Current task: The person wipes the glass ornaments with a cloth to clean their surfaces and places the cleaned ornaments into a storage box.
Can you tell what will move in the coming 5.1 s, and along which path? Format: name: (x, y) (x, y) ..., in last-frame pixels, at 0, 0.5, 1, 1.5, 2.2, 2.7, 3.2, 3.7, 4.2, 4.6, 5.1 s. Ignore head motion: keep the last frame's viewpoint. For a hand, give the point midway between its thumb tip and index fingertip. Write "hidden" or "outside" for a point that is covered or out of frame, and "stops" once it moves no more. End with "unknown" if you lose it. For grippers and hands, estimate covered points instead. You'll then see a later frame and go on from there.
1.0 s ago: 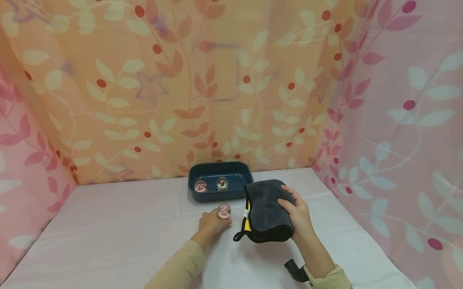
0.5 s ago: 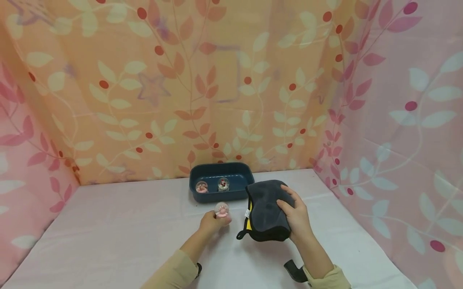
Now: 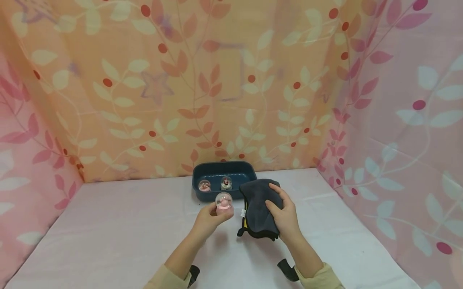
glass globe ornament with pink base: (224, 204) (231, 207) (231, 216) (229, 214) (231, 217) (226, 209) (226, 219) (228, 219) (233, 218) (232, 212) (223, 218)
dark gray and yellow cloth: (261, 209) (250, 206) (236, 199) (237, 207) (232, 212) (243, 201) (230, 199) (236, 206) (229, 218) (238, 207) (234, 197)
left hand: (228, 212) (233, 214) (230, 218) (230, 219) (230, 221) (223, 212) (226, 216) (227, 214) (232, 217) (230, 213) (224, 213)
right hand: (267, 193) (257, 192) (234, 209) (240, 199) (239, 195) (249, 197) (231, 214) (243, 200) (239, 197) (253, 190) (230, 218)

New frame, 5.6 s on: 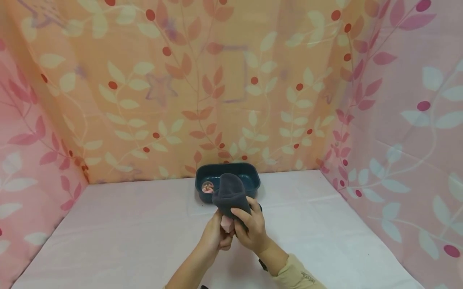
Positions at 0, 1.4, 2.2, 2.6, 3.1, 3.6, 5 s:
glass globe ornament with pink base: (228, 222) (231, 213) (226, 220) (229, 213) (234, 217) (227, 210) (217, 208)
dark gray and yellow cloth: (234, 200) (236, 206) (233, 196) (238, 197) (220, 212) (234, 205) (235, 198)
left hand: (226, 220) (232, 215) (224, 218) (224, 218) (228, 219) (226, 212) (215, 207)
right hand: (234, 216) (253, 193) (232, 219) (247, 201) (240, 198) (249, 188) (238, 199)

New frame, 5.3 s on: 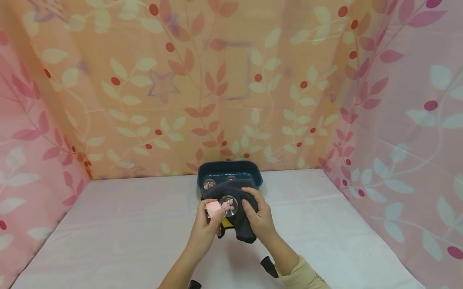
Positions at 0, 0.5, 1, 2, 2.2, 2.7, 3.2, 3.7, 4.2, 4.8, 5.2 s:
glass globe ornament with pink base: (222, 208) (223, 208) (216, 202) (223, 221) (223, 219) (221, 221) (214, 214) (216, 222) (217, 220) (218, 219) (216, 215)
dark gray and yellow cloth: (236, 206) (235, 203) (234, 209) (230, 204) (231, 204) (232, 214) (242, 203) (224, 202) (227, 205) (231, 219) (240, 204)
left hand: (219, 207) (222, 207) (212, 200) (220, 216) (221, 218) (219, 221) (215, 208) (213, 216) (218, 217) (219, 219) (216, 210)
right hand: (242, 196) (240, 195) (241, 194) (228, 207) (232, 203) (235, 199) (252, 191) (224, 213) (228, 201) (234, 197) (247, 192)

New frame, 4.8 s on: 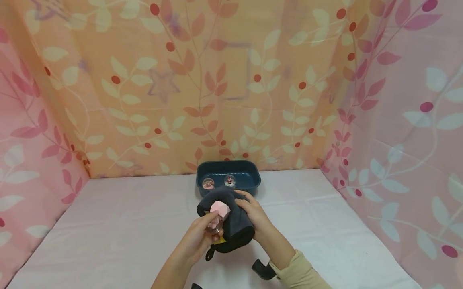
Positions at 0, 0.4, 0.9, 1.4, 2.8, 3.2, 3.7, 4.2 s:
glass globe ornament with pink base: (217, 217) (214, 213) (213, 221) (213, 220) (211, 224) (214, 219) (216, 219) (214, 215)
dark gray and yellow cloth: (230, 218) (239, 203) (221, 202) (224, 205) (220, 204) (224, 205) (227, 216) (234, 207)
right hand: (233, 196) (246, 191) (219, 212) (224, 202) (216, 215) (225, 201) (229, 197) (241, 191)

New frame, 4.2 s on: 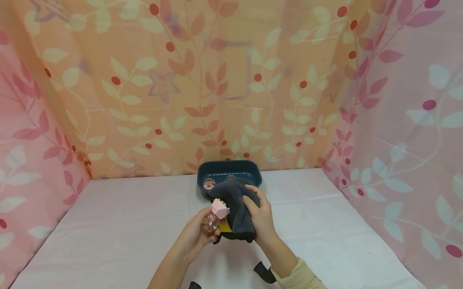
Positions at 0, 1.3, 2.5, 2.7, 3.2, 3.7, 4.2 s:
dark gray and yellow cloth: (235, 207) (226, 208) (233, 201) (231, 201) (222, 201) (229, 204) (233, 208)
right hand: (242, 192) (225, 204) (232, 204) (229, 208) (220, 212) (229, 199) (239, 195)

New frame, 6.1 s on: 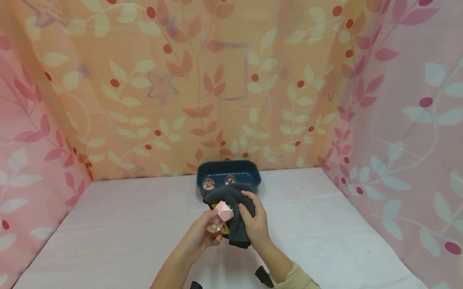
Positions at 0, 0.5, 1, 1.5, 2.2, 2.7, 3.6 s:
glass globe ornament with pink base: (219, 218) (216, 214) (218, 213) (220, 213) (224, 209) (230, 189) (243, 178)
dark gray and yellow cloth: (234, 212) (237, 211) (234, 209) (240, 203) (246, 204) (275, 203) (279, 215)
left hand: (222, 216) (219, 215) (216, 206) (221, 212) (225, 207) (229, 190) (244, 178)
right hand: (239, 199) (244, 197) (238, 199) (245, 195) (255, 192) (286, 189) (289, 200)

